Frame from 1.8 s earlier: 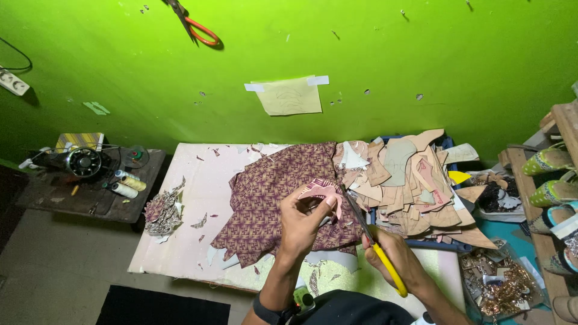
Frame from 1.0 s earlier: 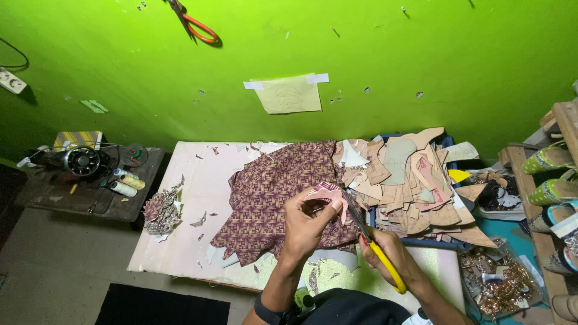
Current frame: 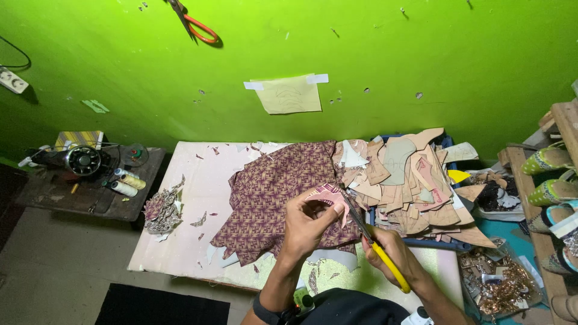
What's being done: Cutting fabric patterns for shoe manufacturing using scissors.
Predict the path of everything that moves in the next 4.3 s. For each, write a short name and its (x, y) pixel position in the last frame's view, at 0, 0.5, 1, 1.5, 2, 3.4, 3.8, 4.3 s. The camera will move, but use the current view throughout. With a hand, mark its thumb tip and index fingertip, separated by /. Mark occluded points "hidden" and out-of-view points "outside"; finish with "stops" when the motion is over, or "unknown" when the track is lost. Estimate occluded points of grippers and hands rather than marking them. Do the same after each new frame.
scissors with yellow and red handles: (371, 239) (371, 240) (371, 240) (371, 236) (368, 234) (377, 220) stops
small pink pattern template: (332, 197) (333, 198) (333, 197) (341, 200) (341, 199) (309, 199) (309, 198) (321, 202)
left hand: (339, 207)/(340, 202) (340, 209)/(341, 204) (338, 203)/(339, 201) (347, 204)/(347, 202) (345, 201)/(346, 202) (311, 198)/(311, 195) (310, 197)/(310, 193) (320, 201)/(321, 200)
right hand: (367, 252)/(371, 252) (365, 254)/(369, 247) (361, 250)/(373, 247) (366, 249)/(365, 241) (364, 246)/(362, 243) (382, 231)/(388, 224) (393, 238)/(402, 229) (375, 239)/(381, 227)

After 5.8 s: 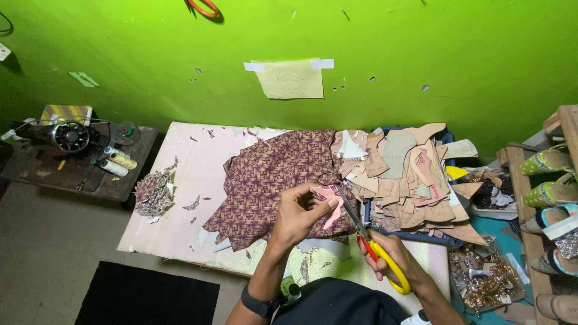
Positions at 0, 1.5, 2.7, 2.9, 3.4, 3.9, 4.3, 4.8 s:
small pink pattern template: (332, 203) (329, 212) (337, 214) (340, 210) stops
right hand: (383, 266)/(367, 255) (377, 282)/(381, 258) (381, 271)/(380, 249) (381, 270)/(371, 245) (373, 267)/(364, 242) (357, 249)/(365, 242) (373, 263)/(362, 241) (362, 244)/(367, 243)

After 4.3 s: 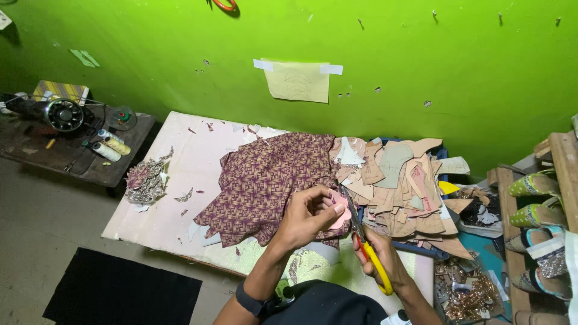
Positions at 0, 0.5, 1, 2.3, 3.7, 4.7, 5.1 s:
scissors with yellow and red handles: (363, 239) (365, 236) (386, 219) (365, 245) (366, 243) (364, 238) (391, 214)
small pink pattern template: (341, 209) (340, 209) (347, 225) (337, 208) (344, 213) (348, 206) (348, 218)
left hand: (341, 206)/(342, 204) (339, 205)/(339, 204) (350, 228)/(346, 228) (336, 206)/(334, 200) (344, 213)/(340, 205) (345, 206)/(345, 197) (347, 215)/(349, 212)
right hand: (368, 268)/(356, 247) (355, 250)/(360, 249) (358, 228)/(370, 222) (356, 254)/(360, 248) (363, 258)/(361, 248) (363, 255)/(355, 249) (356, 231)/(368, 224)

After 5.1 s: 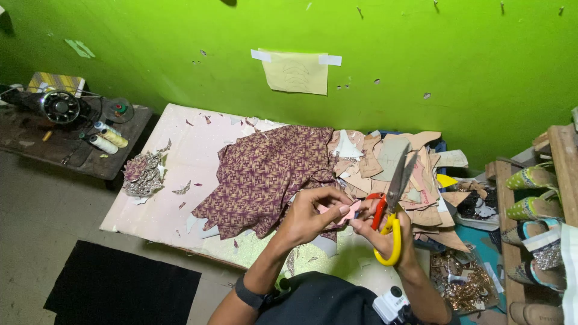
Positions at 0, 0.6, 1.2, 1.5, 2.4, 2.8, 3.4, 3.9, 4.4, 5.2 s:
scissors with yellow and red handles: (390, 208) (404, 205) (412, 206) (411, 205) (413, 206) (415, 204) (401, 200) (404, 203) (377, 218) (253, 235)
small pink pattern template: (348, 211) (348, 216) (347, 209) (347, 209) (350, 210) (353, 206) (356, 212) (339, 199) (327, 216) (205, 254)
left hand: (346, 208)/(348, 205) (347, 218)/(341, 186) (340, 210)/(333, 183) (339, 209)/(336, 192) (342, 206)/(338, 200) (346, 209)/(343, 194) (347, 213)/(345, 204) (332, 202)/(331, 193) (321, 219)/(319, 209) (175, 277)/(179, 268)
right hand: (355, 225)/(367, 217) (365, 217)/(376, 208) (365, 217)/(379, 211) (367, 217)/(380, 209) (368, 219)/(381, 210) (370, 214)/(384, 205) (363, 218)/(372, 209) (358, 221)/(373, 209) (343, 230)/(355, 225) (222, 258)/(232, 253)

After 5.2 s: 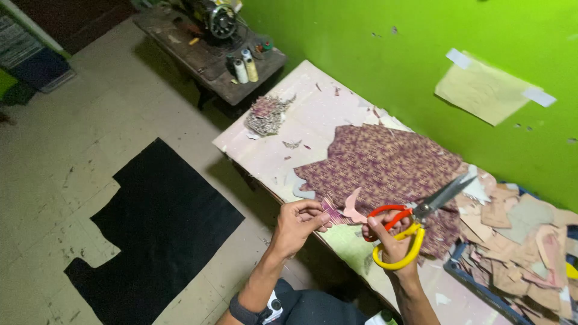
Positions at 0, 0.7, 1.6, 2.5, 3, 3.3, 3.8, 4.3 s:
scissors with yellow and red handles: (418, 214) (314, 144) (282, 98) (289, 106) (348, 182) (393, 282) (419, 313) (460, 264)
small pink pattern template: (352, 209) (276, 161) (255, 107) (262, 106) (317, 173) (354, 251) (377, 278) (413, 243)
large purple patterned fabric: (388, 173) (388, 173) (388, 173) (388, 173) (388, 173) (388, 173) (388, 173) (402, 164)
small purple fabric cutout: (331, 212) (247, 150) (258, 107) hidden hidden hidden hidden hidden
left hand: (327, 217)/(328, 210) (244, 154)/(245, 154) (255, 110)/(255, 111) (262, 99)/(262, 102) (314, 166)/(315, 166) (353, 213)/(352, 215) (363, 211)/(361, 211) (374, 175)/(374, 181)
right hand: (372, 220)/(383, 220) (292, 160)/(301, 159) (266, 108)/(272, 108) (271, 109)/(278, 112) (323, 178)/(331, 183) (360, 264)/(364, 269) (388, 293)/(396, 299) (424, 256)/(430, 259)

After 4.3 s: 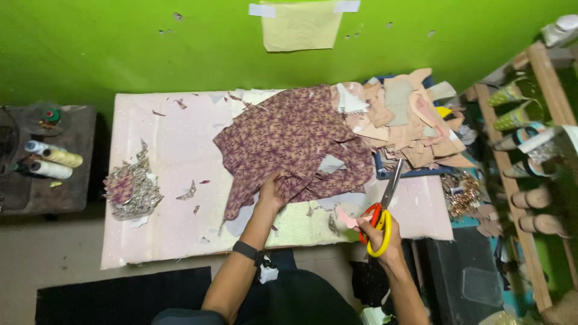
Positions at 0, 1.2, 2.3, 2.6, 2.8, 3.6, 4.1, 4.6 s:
scissors with yellow and red handles: (382, 209) (348, 136) (402, 104) (429, 109) (439, 117) (431, 121) (354, 126) (342, 130)
small pink pattern template: (345, 218) (317, 159) (360, 113) (382, 115) (390, 122) (346, 138) (315, 150) (307, 150)
large purple patterned fabric: (291, 147) (293, 137) (292, 145) (296, 140) (304, 140) (308, 134) (297, 131) (300, 128)
left hand: (278, 172)/(281, 175) (284, 134)/(288, 131) (295, 182)/(292, 184) (226, 143)/(267, 125) (254, 135)/(270, 129) (294, 132)/(300, 124) (311, 158)/(313, 139) (308, 160)/(308, 138)
right hand: (359, 222)/(363, 220) (328, 156)/(328, 150) (368, 116)/(375, 108) (393, 117)/(404, 111) (402, 125)/(420, 119) (406, 130)/(419, 131) (332, 147)/(335, 144) (321, 145)/(329, 141)

